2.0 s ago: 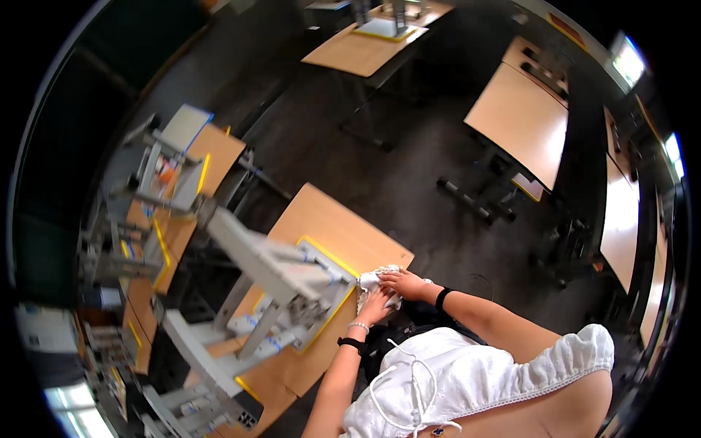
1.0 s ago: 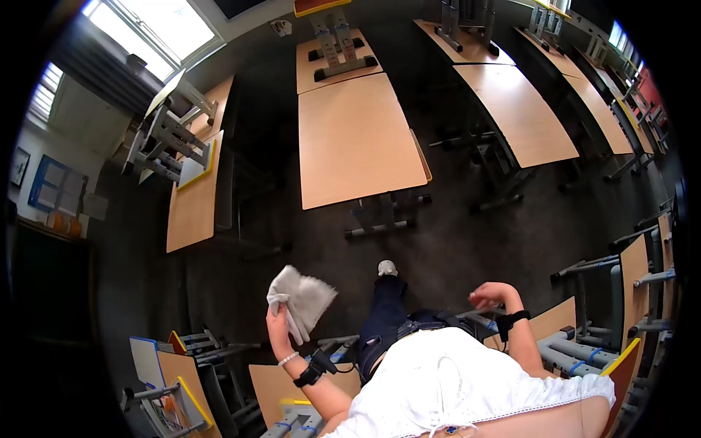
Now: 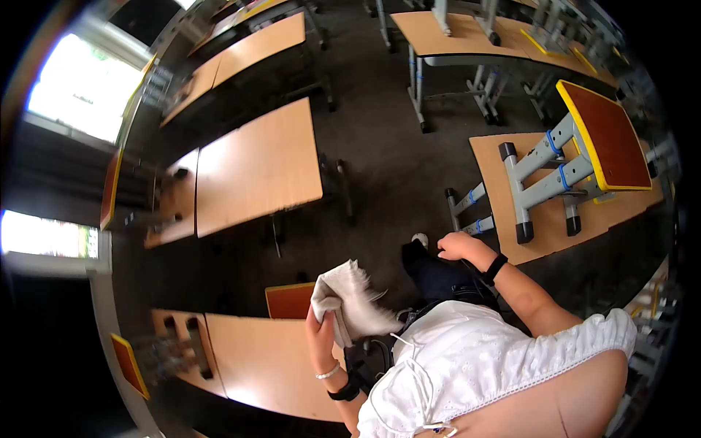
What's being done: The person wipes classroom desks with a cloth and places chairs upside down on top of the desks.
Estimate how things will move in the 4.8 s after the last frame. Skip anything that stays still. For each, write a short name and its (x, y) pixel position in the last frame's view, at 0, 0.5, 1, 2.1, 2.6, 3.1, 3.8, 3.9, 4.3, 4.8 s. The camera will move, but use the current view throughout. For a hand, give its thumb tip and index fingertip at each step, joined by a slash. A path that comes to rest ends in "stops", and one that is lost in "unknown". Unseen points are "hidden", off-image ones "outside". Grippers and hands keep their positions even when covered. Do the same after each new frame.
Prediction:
white cleaning cloth: (350, 301) (454, 141) (419, 62) (519, 78) (591, 132) (583, 149) (583, 149) (583, 149) (583, 149) (578, 151)
grey metal stool with yellow trim: (551, 27) (551, 27) (551, 27) (551, 27) (551, 27) (551, 27) (622, 168) (625, 168) (635, 161) (633, 163)
left hand: (330, 309)/(324, 294) (429, 142)/(436, 125) (399, 31)/(415, 43) (528, 67)/(528, 74) (578, 105)/(586, 115) (606, 108)/(612, 110) (613, 125)/(615, 131) (617, 130)/(618, 136) (631, 131)/(631, 136) (577, 126)/(585, 136)
right hand: (440, 256)/(442, 252) (469, 125)/(469, 117) (455, 55)/(446, 56) (529, 85)/(527, 92) (581, 123)/(587, 126) (599, 113)/(609, 123) (607, 114)/(610, 120) (611, 115)/(613, 122) (620, 122)/(622, 130) (565, 137)/(576, 153)

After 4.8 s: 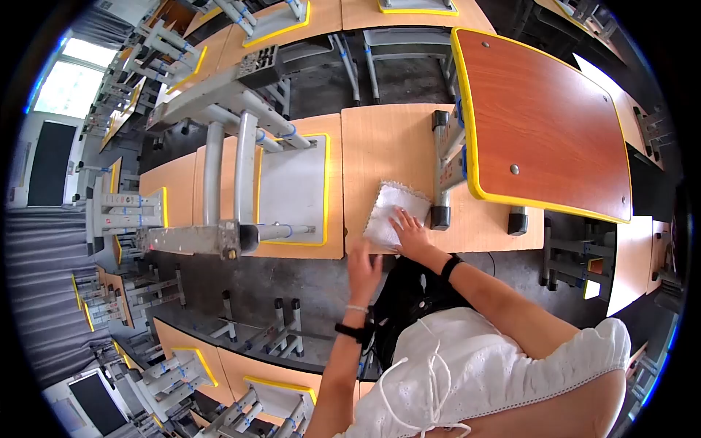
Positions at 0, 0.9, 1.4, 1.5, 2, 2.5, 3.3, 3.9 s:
white cleaning cloth: (395, 216) (380, 157) (374, 178) (368, 156) (376, 113) (353, 143) (380, 223) (378, 198)
left hand: (380, 256)/(365, 240) (374, 168)/(368, 153) (375, 210)/(369, 192) (368, 186)/(362, 169) (377, 137)/(372, 122) (361, 222)/(353, 198) (391, 238)/(378, 222) (389, 203)/(380, 187)
right hand: (396, 247)/(390, 217) (376, 180)/(375, 156) (375, 200)/(372, 180) (369, 176)/(366, 157) (375, 129)/(373, 112) (361, 158)/(349, 141) (393, 259)/(387, 245) (375, 234)/(375, 207)

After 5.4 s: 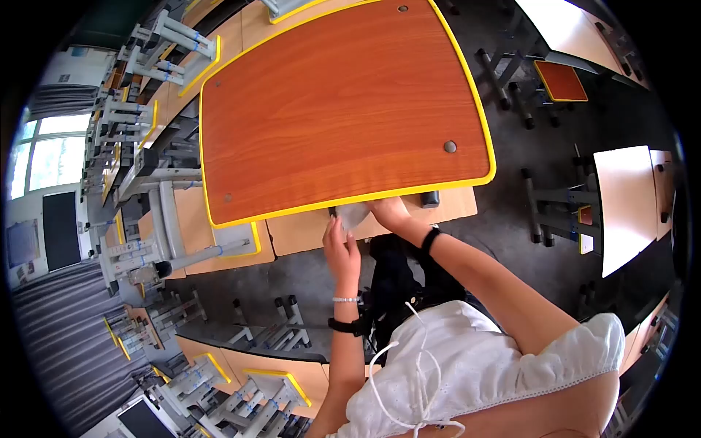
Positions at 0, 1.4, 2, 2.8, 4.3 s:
white cleaning cloth: (353, 214) (461, 176) (437, 93) (483, 189) hidden
stool with red-brown seat and yellow trim: (345, 115) (345, 115) (345, 115) (345, 115) (273, 169)
left hand: (349, 233)/(340, 219) (462, 201)/(462, 182) (461, 160)/(448, 133) (306, 218)/(286, 210) (259, 219)/(254, 210)
right hand: (374, 209)/(366, 196) (455, 204)/(451, 183) (441, 113)/(425, 100) (483, 178)/(473, 164) (333, 197)/(341, 170)

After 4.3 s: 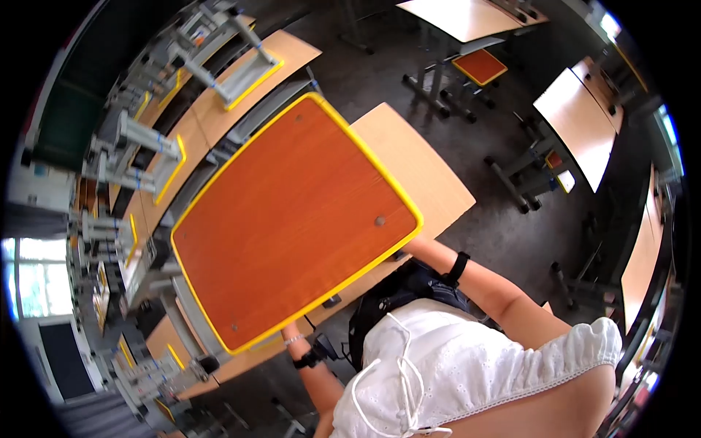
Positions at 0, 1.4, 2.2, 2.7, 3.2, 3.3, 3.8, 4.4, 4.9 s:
white cleaning cloth: hidden (412, 143) (331, 127) (302, 161) (295, 157) (297, 156) (349, 118) (432, 175) (400, 171)
left hand: (291, 288)/(281, 282) (428, 183)/(412, 167) (391, 164)/(371, 162) (390, 163)/(369, 161) (389, 163)/(370, 162) (389, 164)/(370, 162) (389, 163)/(370, 161) (435, 219)/(419, 200) (430, 237)/(423, 226)
right hand: (370, 225)/(368, 197) (438, 192)/(417, 183) (348, 144)/(327, 149) (315, 185)/(306, 196) (305, 180)/(284, 176) (306, 171)/(290, 169) (371, 131)/(353, 127) (458, 219)/(432, 212) (413, 192)/(395, 175)

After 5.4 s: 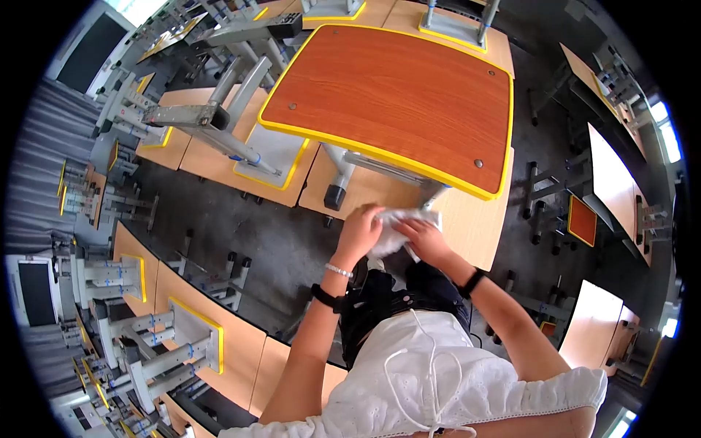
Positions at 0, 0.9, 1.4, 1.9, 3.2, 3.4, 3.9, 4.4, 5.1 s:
white cleaning cloth: (403, 230) (378, 220) (357, 251) (339, 228) (301, 175) stops
stool with red-brown seat and yellow trim: (394, 118) (394, 118) (394, 118) (394, 118) (396, 113) (402, 144) (438, 138) (448, 134) (444, 141)
left hand: (380, 219)/(382, 209) (369, 254)/(373, 229) (328, 267)/(327, 257) (316, 252)/(324, 233) (346, 150)/(342, 149) (341, 179)/(337, 174) (368, 185)/(366, 170) (375, 183)/(374, 160) (382, 164)/(378, 158)
right hand: (408, 243)/(397, 226) (385, 244)/(381, 231) (381, 253)/(375, 243) (370, 238)/(357, 227) (426, 185)/(434, 174) (434, 212)/(440, 198) (461, 218)/(470, 200) (479, 211)/(483, 201) (488, 199)/(484, 195)

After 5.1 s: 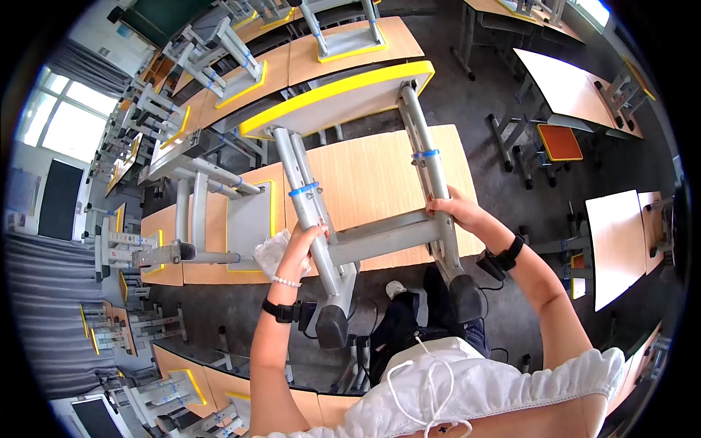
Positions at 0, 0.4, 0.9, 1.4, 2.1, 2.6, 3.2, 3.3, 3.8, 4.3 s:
stool with red-brown seat and yellow trim: (361, 181) (361, 181) (374, 201) (371, 198) (374, 201) (373, 203) (372, 203) (370, 203) (372, 223) (367, 193)
left hand: (324, 227)/(321, 220) (323, 226)/(323, 225) (331, 223)/(333, 229) (336, 229)/(338, 230) (340, 234)/(340, 232) (313, 251)/(320, 248) (330, 273)/(345, 282) (326, 273)/(342, 281) (301, 263)/(320, 267) (278, 219)/(303, 218)
right hand: (431, 205)/(428, 201) (424, 204)/(423, 203) (422, 212)/(422, 216) (419, 215)/(420, 219) (419, 218)/(420, 225) (457, 260)/(453, 254) (442, 252)/(433, 256) (443, 252)/(435, 258) (468, 227)/(458, 229) (447, 143)/(435, 165)

